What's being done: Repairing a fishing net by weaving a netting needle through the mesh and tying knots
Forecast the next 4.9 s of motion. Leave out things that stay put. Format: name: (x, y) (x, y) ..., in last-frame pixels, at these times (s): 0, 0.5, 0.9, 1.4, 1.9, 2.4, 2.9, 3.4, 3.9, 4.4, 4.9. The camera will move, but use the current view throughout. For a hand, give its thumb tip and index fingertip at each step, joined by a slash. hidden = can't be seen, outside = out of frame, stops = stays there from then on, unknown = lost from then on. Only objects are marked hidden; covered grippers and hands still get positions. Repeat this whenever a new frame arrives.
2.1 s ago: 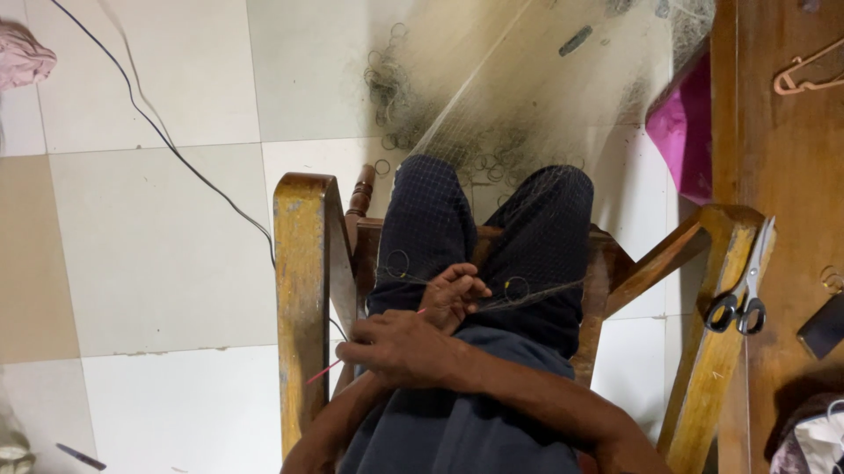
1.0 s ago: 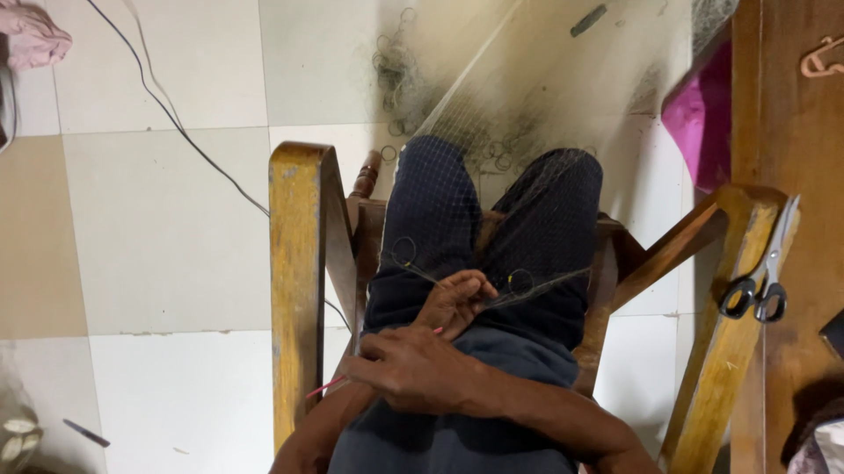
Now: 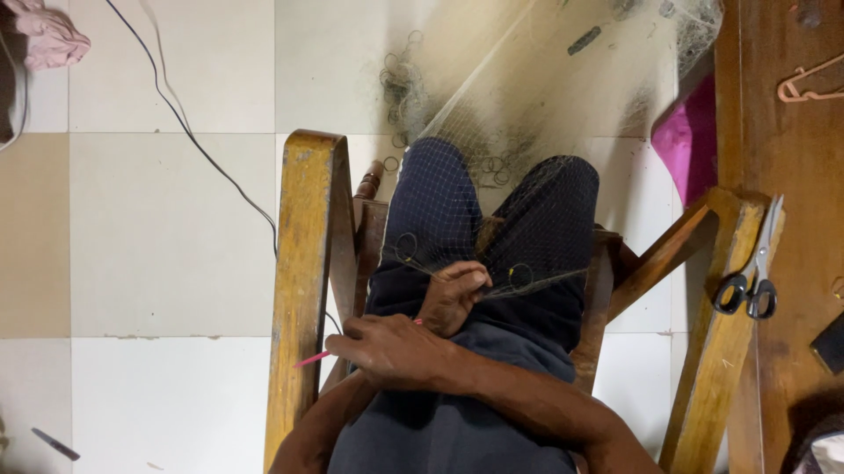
pink netting needle: (320, 357) (323, 354) (498, 238) (496, 268) (469, 240) (362, 402) (536, 359) (552, 354) (561, 318) (530, 244) (530, 255)
left hand: (483, 276)/(486, 274) (481, 271)/(484, 276) (480, 272)/(482, 271) (480, 269)/(481, 267) (481, 268)/(482, 261) (484, 274)/(484, 275) (473, 259)/(484, 263) (471, 255)/(481, 261) (468, 253)/(478, 260) stops
right hand: (358, 355)/(348, 350) (355, 351)/(343, 348) (520, 238)/(508, 232) (511, 275)/(509, 266) (476, 249)/(474, 243) (390, 383)/(383, 391) (538, 366)/(532, 353) (556, 356)/(547, 348) (564, 320)/(557, 317) (525, 254)/(523, 251) (527, 262)/(524, 259)

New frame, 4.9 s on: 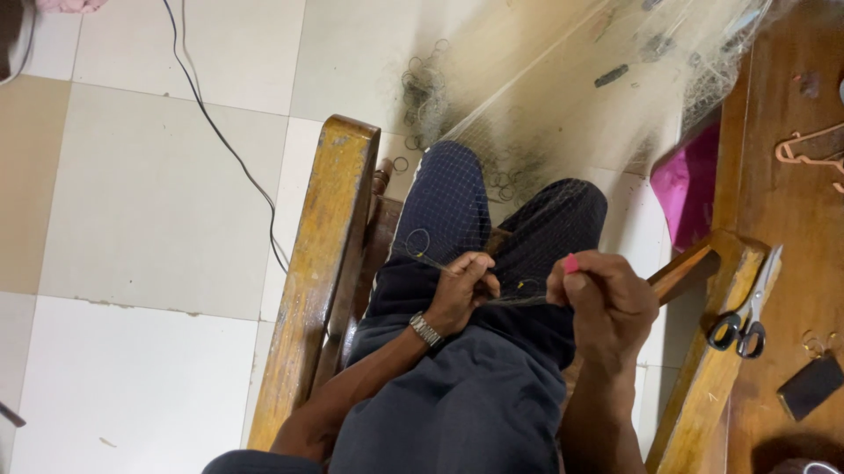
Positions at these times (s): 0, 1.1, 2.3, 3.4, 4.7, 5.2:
pink netting needle: (571, 265) (597, 265) (351, 307) (521, 282) (491, 270) (513, 246)
left hand: (485, 258)/(490, 262) (486, 259)/(491, 263) (499, 285)/(497, 267) (495, 263)/(501, 275) stops
right hand: (567, 271)/(565, 268) (592, 271)/(594, 271) (377, 309)/(362, 307) (539, 291)/(534, 284) (502, 278)/(506, 265) (506, 248)/(506, 248)

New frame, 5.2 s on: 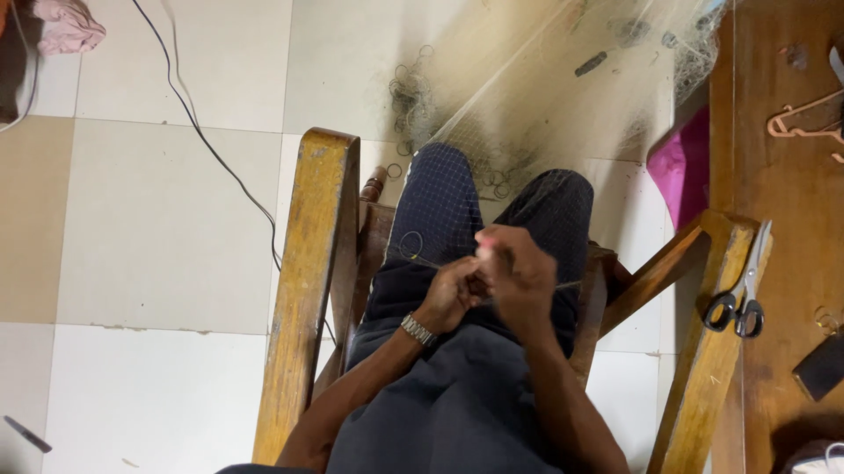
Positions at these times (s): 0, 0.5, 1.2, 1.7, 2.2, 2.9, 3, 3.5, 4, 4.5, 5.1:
pink netting needle: (487, 244) (395, 392) (421, 361) (508, 245) (502, 234) (495, 234) (496, 234) (518, 220) (562, 189) (520, 153) (498, 131)
right hand: (481, 246)/(480, 246) (413, 385)/(401, 374) (454, 352)/(435, 345) (511, 261)/(509, 248) (495, 244)/(503, 244) (491, 242)/(497, 247) (492, 242)/(495, 246) (502, 227)/(500, 227) (564, 200)/(530, 190) (517, 161)/(496, 157) (501, 148)/(483, 139)

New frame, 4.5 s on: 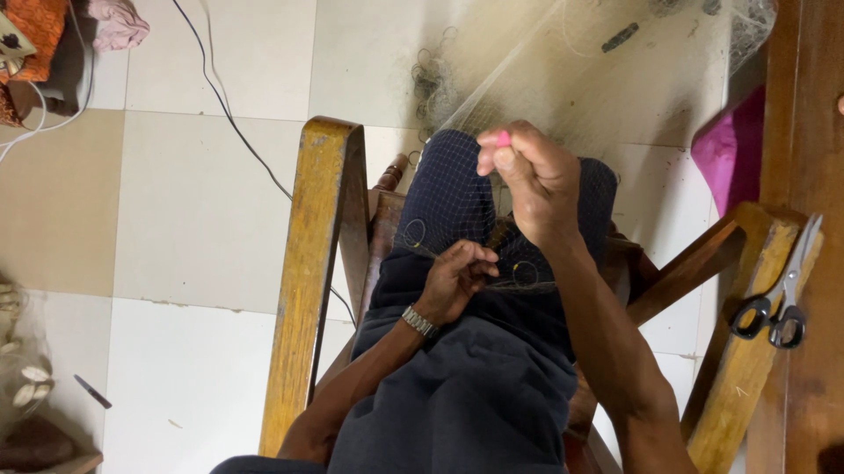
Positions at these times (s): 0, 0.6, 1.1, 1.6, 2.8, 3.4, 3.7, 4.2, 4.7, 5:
pink netting needle: (502, 138) (481, 114) (440, 191) (356, 282) (434, 172) (475, 233) (499, 251) (457, 264) (328, 345) (297, 357)
left hand: (471, 244)/(480, 255) (468, 246)/(480, 254) (473, 249)/(481, 255) (391, 269)/(386, 249) (479, 255)/(483, 251) (471, 257)/(474, 261) (471, 259)/(473, 262) (477, 263)/(477, 258) (468, 263)/(470, 263) (468, 264)/(469, 261)
right hand: (497, 147)/(478, 143) (485, 133)/(466, 124) (447, 202)/(430, 190) (382, 280)/(364, 264) (449, 195)/(433, 181) (499, 226)/(496, 226) (516, 244)/(527, 251) (473, 262)/(467, 251) (396, 277)/(399, 275) (332, 330)/(307, 338)

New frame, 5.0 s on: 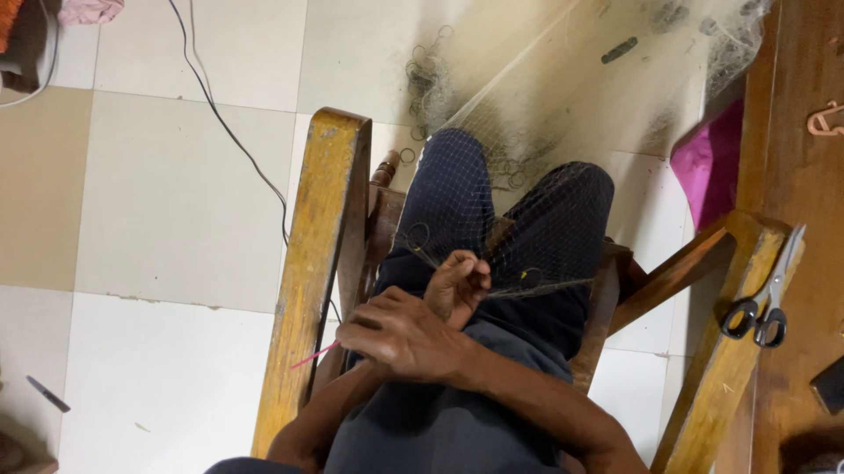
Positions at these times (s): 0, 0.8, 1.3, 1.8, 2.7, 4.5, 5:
pink netting needle: (318, 354) (299, 322) (298, 315) (300, 310) (479, 235) (467, 242) (379, 382)
left hand: (472, 262)/(473, 259) (480, 265)/(480, 256) (482, 263)/(480, 257) (483, 262)/(482, 257) (481, 264)/(483, 260) (489, 264)/(486, 259) (490, 266)/(488, 266)
right hand: (355, 327)/(326, 335) (329, 307)/(322, 315) (326, 302)/(316, 308) (326, 301)/(319, 306) (506, 235)/(495, 231) (487, 253)/(485, 242) (407, 372)/(399, 361)

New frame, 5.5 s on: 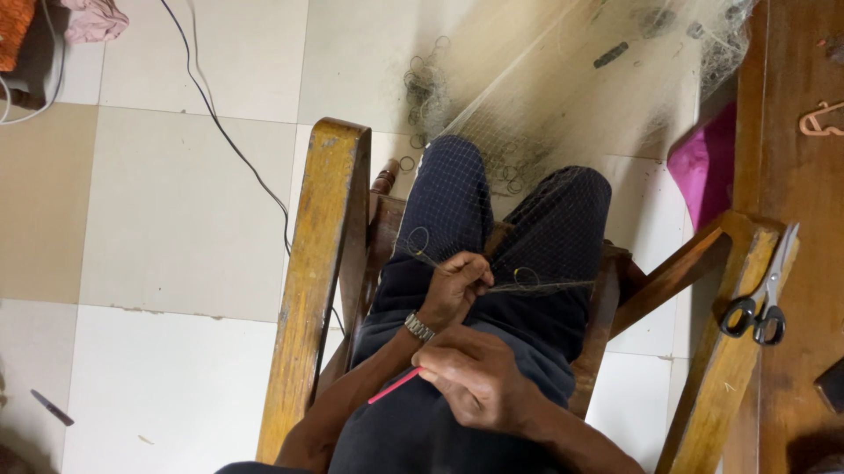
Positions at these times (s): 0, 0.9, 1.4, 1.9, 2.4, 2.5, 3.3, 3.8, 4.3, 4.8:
pink netting needle: (397, 384) (319, 275) (324, 238) (312, 243) (363, 203) (367, 198) (408, 260) (503, 235) (498, 226) (484, 214)
fine mesh fishing net: (529, 158) (529, 159) (530, 159) (525, 160) (527, 154) (529, 150) (541, 143) (527, 143) stops
left hand: (484, 262)/(486, 270) (484, 273)/(481, 264) (460, 263)/(472, 256) (463, 262)/(468, 256) (447, 276)/(460, 264) (439, 283)/(452, 277) (483, 216)/(487, 215) (479, 210)/(485, 209) (477, 206)/(483, 208) (474, 216)/(482, 215)
right hand: (421, 369)/(416, 361) (354, 282)/(342, 276) (355, 245)/(345, 240) (340, 247)/(331, 244) (384, 211)/(377, 206) (389, 206)/(382, 202) (450, 249)/(428, 246) (519, 246)/(518, 243) (516, 237)/(513, 233) (500, 227)/(495, 215)

